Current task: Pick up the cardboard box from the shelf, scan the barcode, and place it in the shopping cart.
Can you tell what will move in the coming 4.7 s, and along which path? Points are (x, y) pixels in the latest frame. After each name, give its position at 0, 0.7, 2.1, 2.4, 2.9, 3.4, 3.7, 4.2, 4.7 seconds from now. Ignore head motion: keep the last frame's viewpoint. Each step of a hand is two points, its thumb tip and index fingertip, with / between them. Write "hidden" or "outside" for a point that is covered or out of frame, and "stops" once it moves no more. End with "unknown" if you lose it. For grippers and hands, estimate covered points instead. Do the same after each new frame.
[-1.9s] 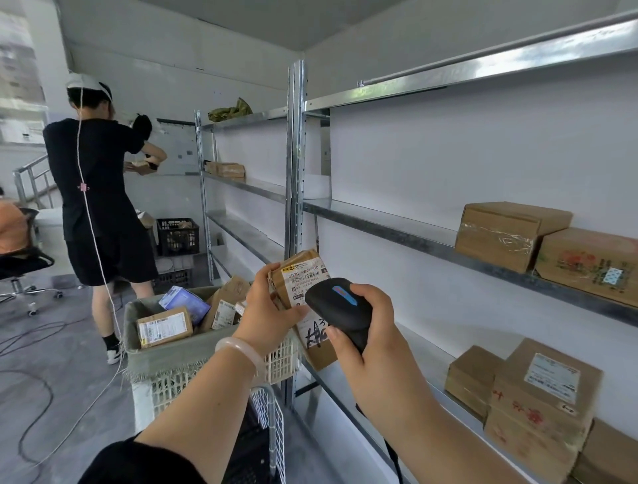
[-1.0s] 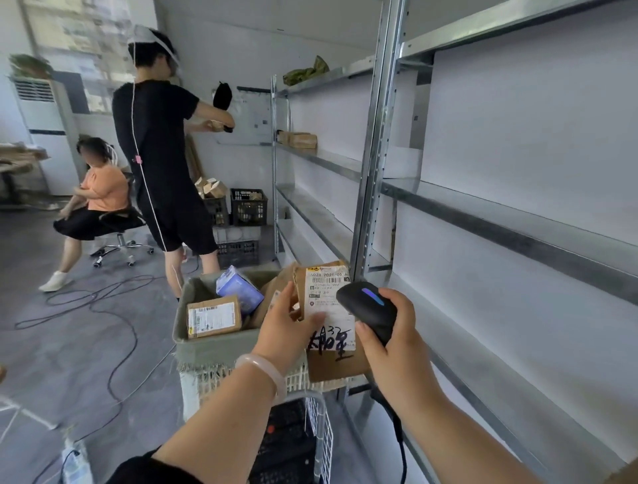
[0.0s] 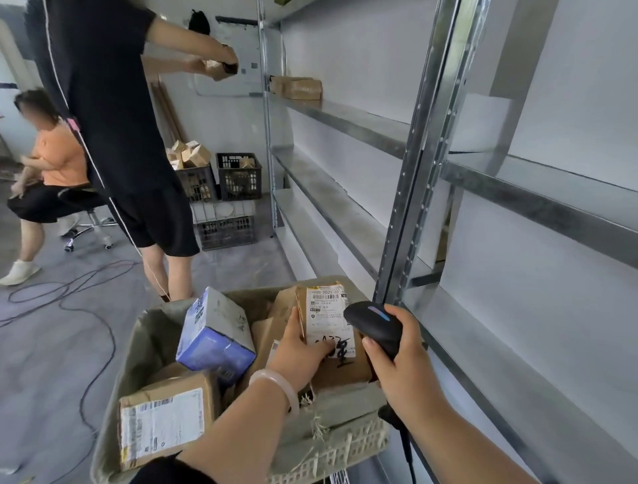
black barcode scanner: (377, 326) (380, 292) (430, 303) (540, 346) hidden hidden hidden hidden hidden
flat cardboard box with black scribbles: (331, 329) (349, 322) (380, 340) (371, 335) (371, 335) hidden hidden hidden hidden
left hand: (334, 342)/(313, 304) (344, 310)/(324, 279) (393, 311)/(375, 275) (496, 326)/(483, 274) unknown
right hand: (364, 339)/(382, 308) (370, 299)/(385, 278) (419, 311)/(438, 288) (524, 356)/(560, 333) unknown

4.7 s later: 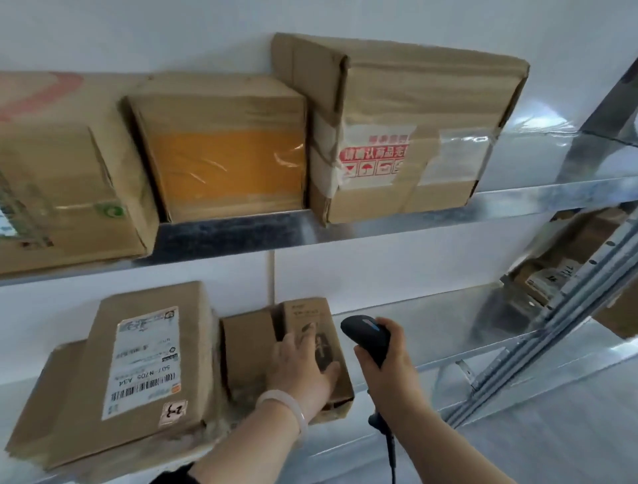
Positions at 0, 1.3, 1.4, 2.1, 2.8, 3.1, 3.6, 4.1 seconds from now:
black barcode scanner: (370, 337) (390, 407) (389, 431) (440, 457) (485, 469) outside outside outside
narrow cardboard box marked 7786: (317, 354) (323, 409) (322, 421) (340, 425) (324, 401) (302, 394) (300, 404) (275, 408)
left hand: (337, 355)/(311, 317) (332, 459)/(310, 406) outside/(304, 426) outside/(316, 430) (374, 467)/(310, 419) (362, 463)/(281, 405) (369, 474)/(286, 408) (330, 473)/(255, 444)
right hand: (361, 347)/(375, 321) (371, 427)/(397, 390) (369, 454)/(399, 416) outside/(458, 438) outside/(514, 453) outside/(503, 482) outside outside

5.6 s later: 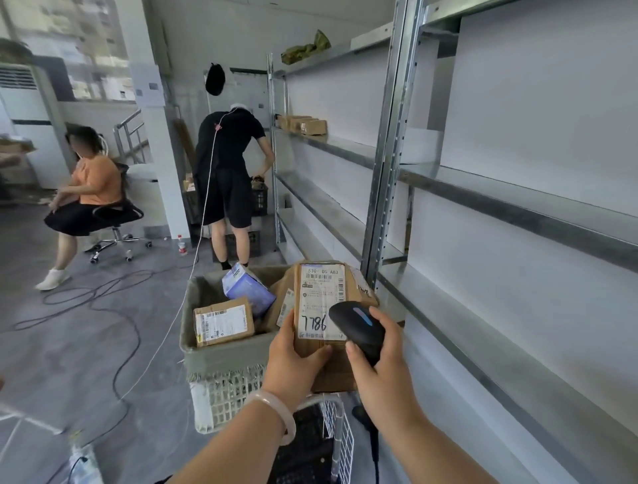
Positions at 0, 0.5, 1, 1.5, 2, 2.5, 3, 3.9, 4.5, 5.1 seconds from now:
black barcode scanner: (360, 328) (365, 260) (307, 242) (278, 238) (280, 235) (312, 235) (398, 243) outside outside outside
narrow cardboard box marked 7786: (324, 324) (335, 271) (291, 259) (267, 264) (267, 261) (263, 268) stops
left hand: (332, 349)/(311, 306) (352, 284)/(329, 253) (295, 263)/(273, 246) (267, 254)/(258, 253) (271, 246)/(262, 249) (299, 239)/(293, 229) (389, 245)/(385, 224) outside outside outside
right hand: (348, 344)/(366, 311) (358, 269)/(369, 246) (304, 247)/(310, 232) (274, 240)/(279, 228) (276, 237)/(282, 226) (305, 238)/(315, 226) (390, 251)/(404, 233) outside outside outside

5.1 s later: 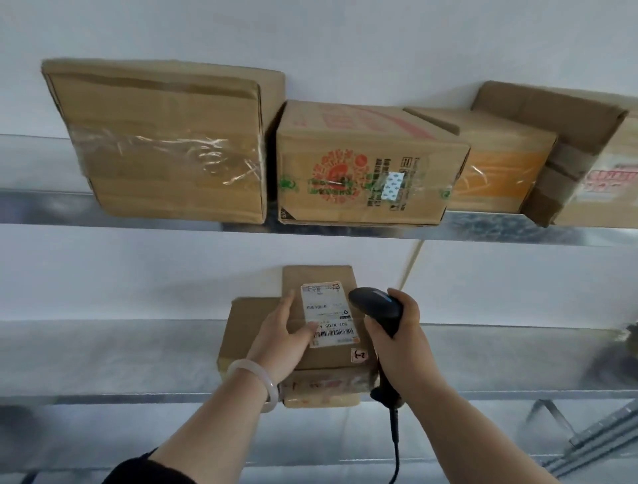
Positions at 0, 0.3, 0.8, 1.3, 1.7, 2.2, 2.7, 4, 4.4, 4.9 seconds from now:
black barcode scanner: (380, 310) (386, 312) (319, 409) outside outside outside outside hidden hidden outside
wide cardboard box with white label and small sticker: (327, 324) (333, 326) (193, 476) outside outside outside outside hidden hidden outside
left hand: (316, 318)/(293, 285) (308, 322)/(289, 285) (193, 410)/(168, 357) outside outside outside outside unknown
right hand: (372, 315)/(388, 292) (376, 323)/(393, 295) (300, 441)/(327, 381) outside outside outside outside unknown

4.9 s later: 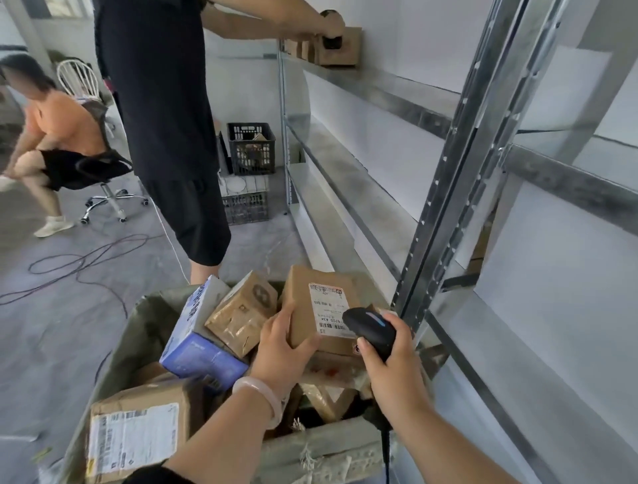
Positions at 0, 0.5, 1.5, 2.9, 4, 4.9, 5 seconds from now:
black barcode scanner: (373, 331) (369, 325) outside hidden hidden hidden hidden
left hand: (321, 333)/(294, 299) (336, 339)/(317, 299) outside/(520, 454) unknown
right hand: (362, 337)/(381, 311) (361, 332)/(376, 307) outside unknown

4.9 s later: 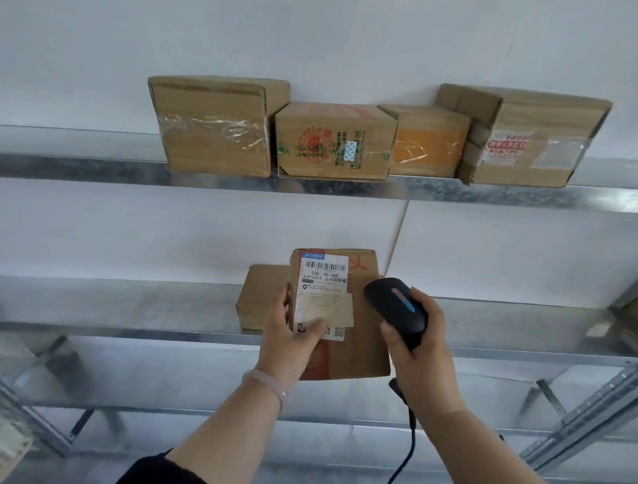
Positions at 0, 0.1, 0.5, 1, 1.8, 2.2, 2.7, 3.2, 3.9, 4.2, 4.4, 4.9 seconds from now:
black barcode scanner: (399, 310) (395, 306) (323, 312) (80, 341) outside outside outside outside outside outside outside outside
cardboard box with red print and blue-topped label: (338, 313) (335, 317) (268, 326) (79, 329) outside outside outside outside outside outside outside outside
left hand: (329, 319)/(301, 284) (326, 327)/(303, 288) (268, 333)/(221, 291) (95, 336)/(41, 298) outside outside outside outside outside outside outside outside
right hand: (383, 325)/(407, 293) (380, 322)/(405, 289) (313, 339)/(332, 295) (78, 378)/(70, 315) outside outside outside outside outside outside outside outside

